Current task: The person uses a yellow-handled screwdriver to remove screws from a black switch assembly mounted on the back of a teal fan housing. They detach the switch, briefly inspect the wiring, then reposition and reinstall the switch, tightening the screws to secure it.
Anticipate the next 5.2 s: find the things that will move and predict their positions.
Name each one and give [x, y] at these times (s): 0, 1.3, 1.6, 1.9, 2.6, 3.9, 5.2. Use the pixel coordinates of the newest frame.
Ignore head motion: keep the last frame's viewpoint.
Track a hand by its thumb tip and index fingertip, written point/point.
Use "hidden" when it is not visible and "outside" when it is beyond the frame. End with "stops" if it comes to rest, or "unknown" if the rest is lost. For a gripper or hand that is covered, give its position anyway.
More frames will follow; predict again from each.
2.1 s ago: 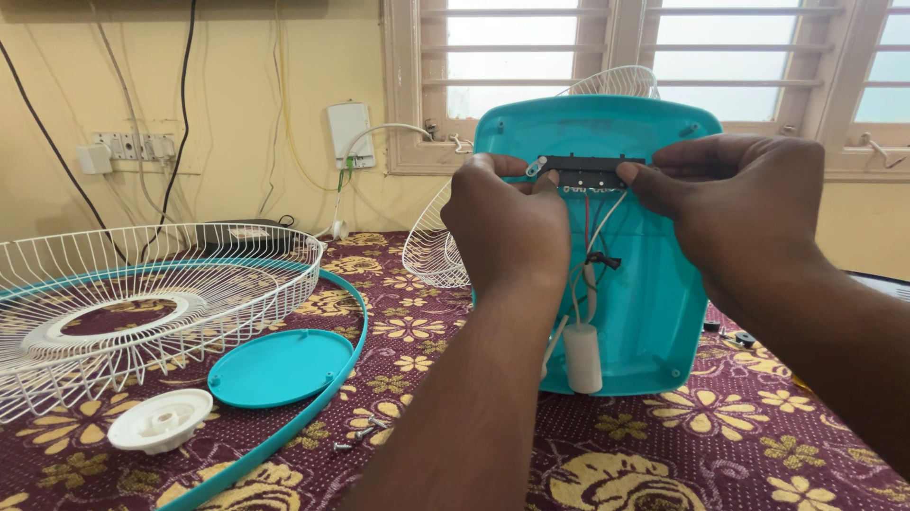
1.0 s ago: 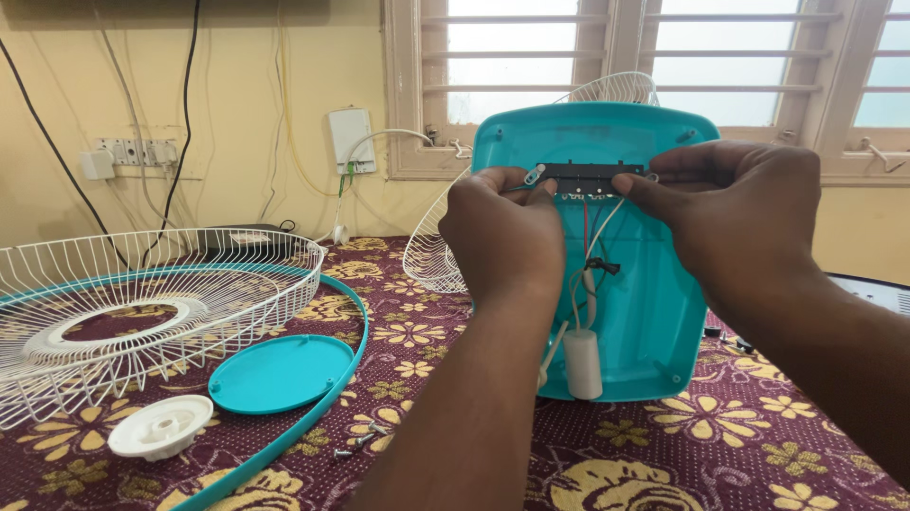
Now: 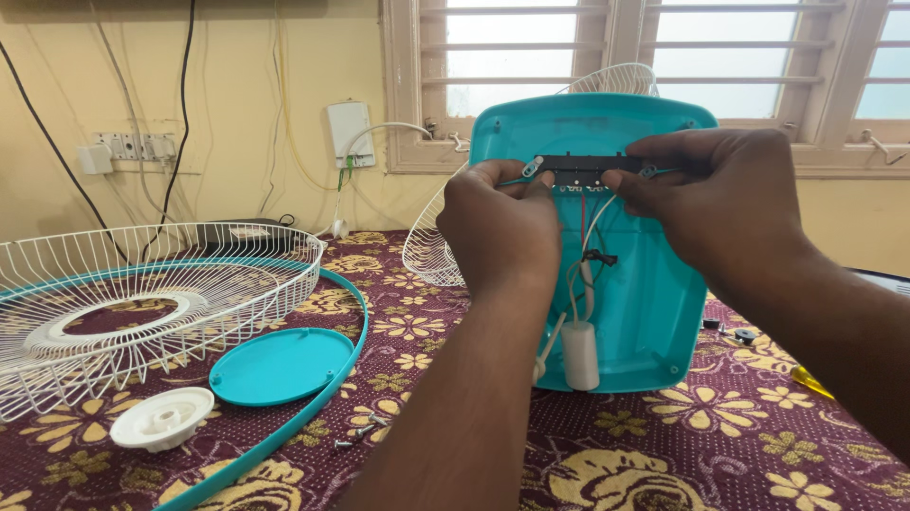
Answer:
black switch assembly: [586, 170] [607, 173] stops
left hand: [545, 177]/[524, 173] [414, 423]/[315, 300] [394, 451]/[356, 384] [398, 448]/[364, 408] [381, 442]/[367, 450] [364, 434]/[350, 418] [507, 361]/[489, 361]
right hand: [612, 183]/[631, 154] [631, 182]/[662, 161] [629, 182]/[659, 163] [629, 184]/[658, 164] [629, 182]/[658, 168] [629, 187]/[659, 167] [627, 190]/[643, 167]

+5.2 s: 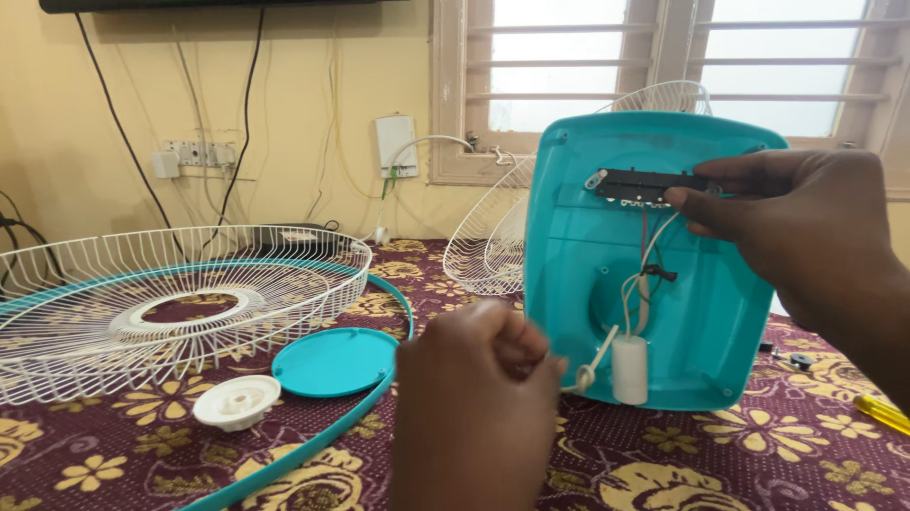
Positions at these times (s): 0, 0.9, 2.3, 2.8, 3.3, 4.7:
black switch assembly: [653, 186] [656, 174] [646, 178] [639, 174] [639, 175] [633, 181]
small silver screw: hidden [663, 178] [668, 198] [656, 187] [653, 189] hidden
left hand: [556, 362]/[538, 361] [659, 183]/[655, 172] [656, 204]/[656, 193] [658, 202]/[650, 196] [658, 203]/[643, 195] [653, 208]/[617, 165]
right hand: [680, 199]/[697, 178] [679, 201]/[678, 173] [695, 197]/[717, 190] [669, 191]/[668, 199] [664, 195]/[667, 204] [658, 191]/[675, 193]

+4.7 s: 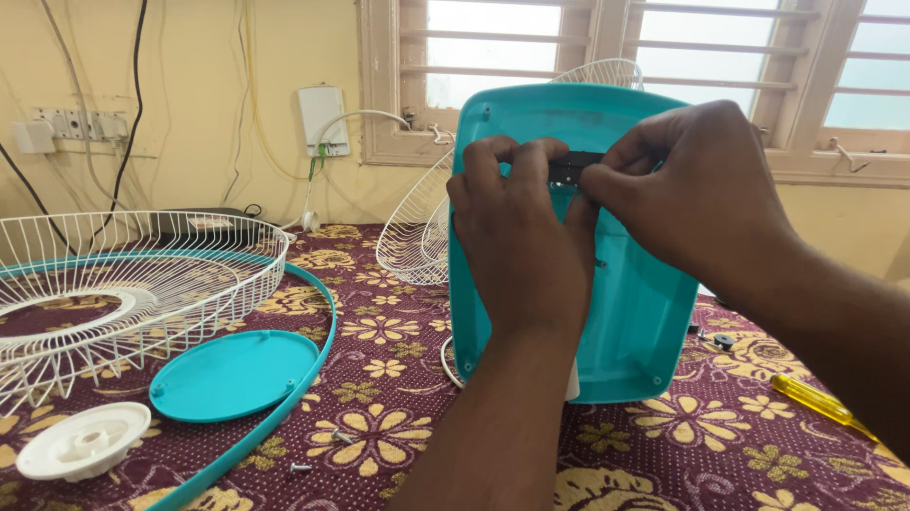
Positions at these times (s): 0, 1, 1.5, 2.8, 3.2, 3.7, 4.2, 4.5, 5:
small silver screw: hidden [682, 178] [654, 175] [631, 171] [640, 173] [637, 173] [636, 167] [631, 169] [639, 170]
left hand: [594, 196]/[556, 148] [638, 186]/[586, 153] [627, 186]/[584, 146] [621, 179]/[600, 146] [637, 176]/[640, 155] [633, 185]/[624, 144] [633, 182]/[626, 153] [636, 181]/[625, 154] [638, 182]/[634, 162]
right hand: [599, 177]/[617, 179] [704, 174]/[709, 176] [673, 173]/[672, 161] [650, 179]/[661, 181] [659, 184]/[677, 178] [651, 183]/[665, 168] [649, 171]/[664, 168] [650, 179]/[672, 176] [659, 180]/[665, 176]

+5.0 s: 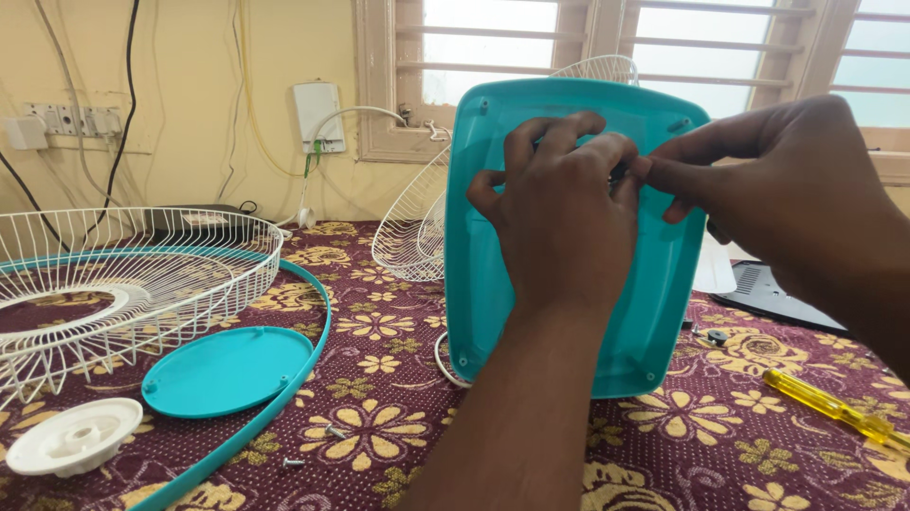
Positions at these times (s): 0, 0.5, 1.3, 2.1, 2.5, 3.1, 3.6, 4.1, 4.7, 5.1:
yellow-handled screwdriver: [836, 409] [836, 409] [796, 389] [832, 183] [802, 132] [779, 136] [769, 140] stops
right hand: [655, 175]/[662, 171] [685, 167]/[677, 165] [771, 399]/[781, 382] [860, 144]/[882, 126] [838, 133]/[872, 83] [788, 142]/[815, 110] [784, 167]/[778, 118] [789, 152]/[804, 119] [807, 182]/[757, 133] [822, 184]/[763, 132]

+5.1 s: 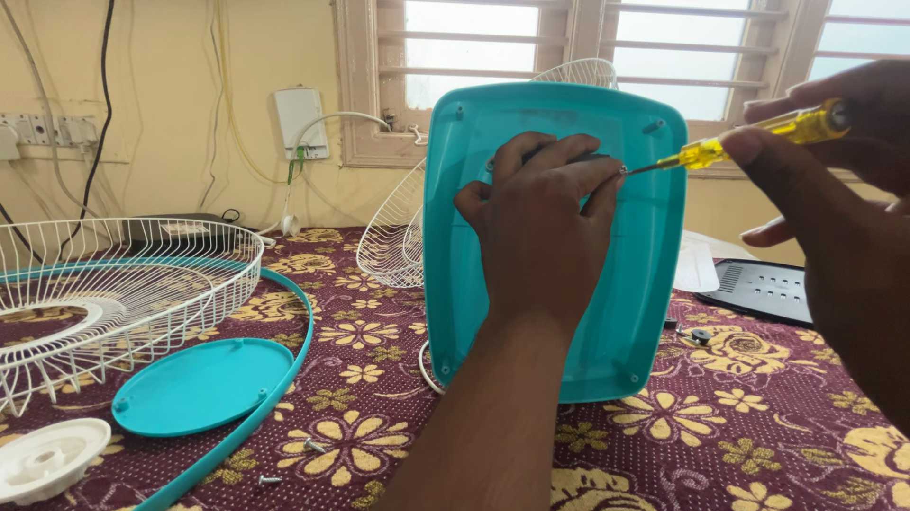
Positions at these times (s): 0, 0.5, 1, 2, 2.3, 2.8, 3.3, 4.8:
yellow-handled screwdriver: [737, 143] [735, 141] [728, 147] [725, 135] [722, 131] [711, 130] [691, 136] [702, 135]
left hand: [618, 183]/[616, 174] [618, 180]/[617, 168] [620, 188]/[602, 158] [611, 185]/[602, 155] [604, 180]/[594, 154] stops
right hand: [795, 184]/[735, 134] [791, 199]/[732, 144] [781, 192]/[706, 151] [759, 125]/[752, 72] [753, 122]/[758, 61] [715, 123]/[748, 93] [730, 130]/[714, 62] [758, 110]/[713, 78]

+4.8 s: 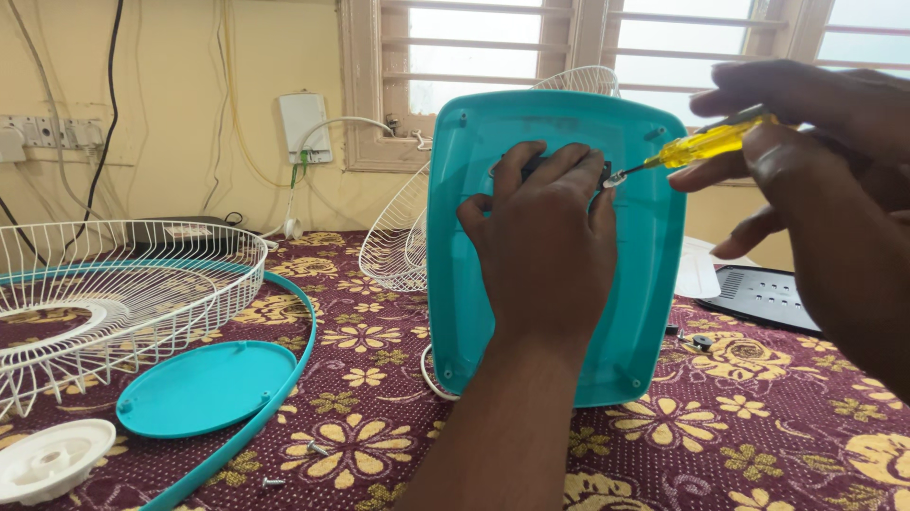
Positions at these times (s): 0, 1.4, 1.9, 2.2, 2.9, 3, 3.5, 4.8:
yellow-handled screwdriver: [707, 145] [708, 143] [705, 145] [705, 147] [699, 150] [696, 152] [700, 172] [682, 158]
right hand: [762, 121]/[718, 88] [721, 142]/[722, 114] [762, 121]/[731, 92] [767, 125]/[738, 90] [709, 144]/[737, 114] [700, 151]/[734, 116] [699, 166]/[714, 204] [691, 163]/[698, 144]

